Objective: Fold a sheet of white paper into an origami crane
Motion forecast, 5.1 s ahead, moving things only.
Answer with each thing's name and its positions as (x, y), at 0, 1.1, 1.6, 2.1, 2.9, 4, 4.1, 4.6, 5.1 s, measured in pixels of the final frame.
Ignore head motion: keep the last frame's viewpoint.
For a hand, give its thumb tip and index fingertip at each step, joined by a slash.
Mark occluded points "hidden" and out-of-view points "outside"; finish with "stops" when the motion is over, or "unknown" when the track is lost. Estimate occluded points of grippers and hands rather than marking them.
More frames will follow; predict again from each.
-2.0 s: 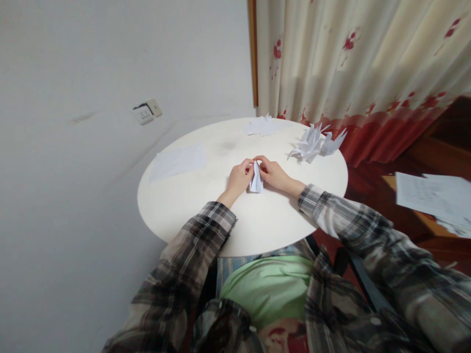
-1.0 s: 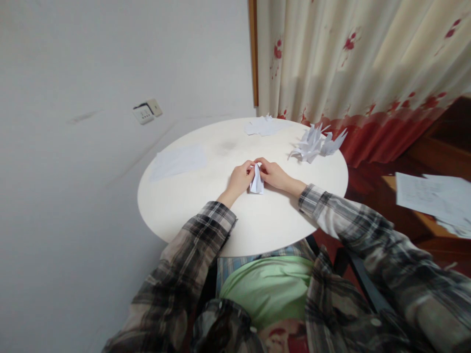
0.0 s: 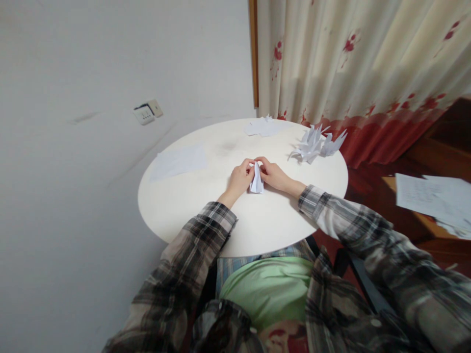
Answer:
white folded paper crane: (257, 179) (255, 170) (256, 168) stops
left hand: (254, 168)/(256, 164) (248, 162)/(250, 156) (253, 167)/(251, 155) (255, 168)/(253, 158) (252, 169)/(255, 165) stops
right hand: (258, 172)/(253, 163) (257, 169)/(255, 167) (260, 166)/(259, 167) (262, 164)/(260, 164) (259, 169)/(257, 166) (261, 172)/(259, 169) stops

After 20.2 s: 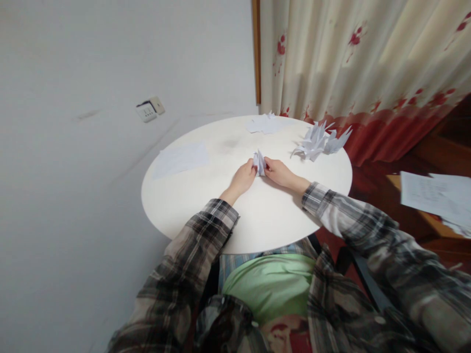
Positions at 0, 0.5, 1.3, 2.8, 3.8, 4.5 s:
left hand: (255, 168)/(257, 168) (254, 163)/(257, 163) (250, 160)/(252, 160) (252, 164)/(253, 162) (256, 165)/(256, 161) (252, 166)/(256, 161)

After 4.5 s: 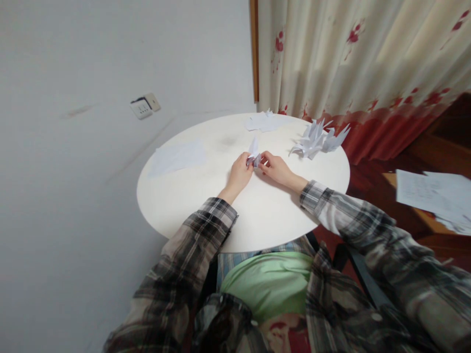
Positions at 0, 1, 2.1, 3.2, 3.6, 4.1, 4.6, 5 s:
right hand: (259, 166)/(258, 162) (259, 167)/(257, 164) (259, 168)/(257, 164) (260, 166)/(255, 161) (259, 166)/(256, 166) (261, 161)/(259, 161) (259, 162)/(259, 165) (266, 153)/(265, 157)

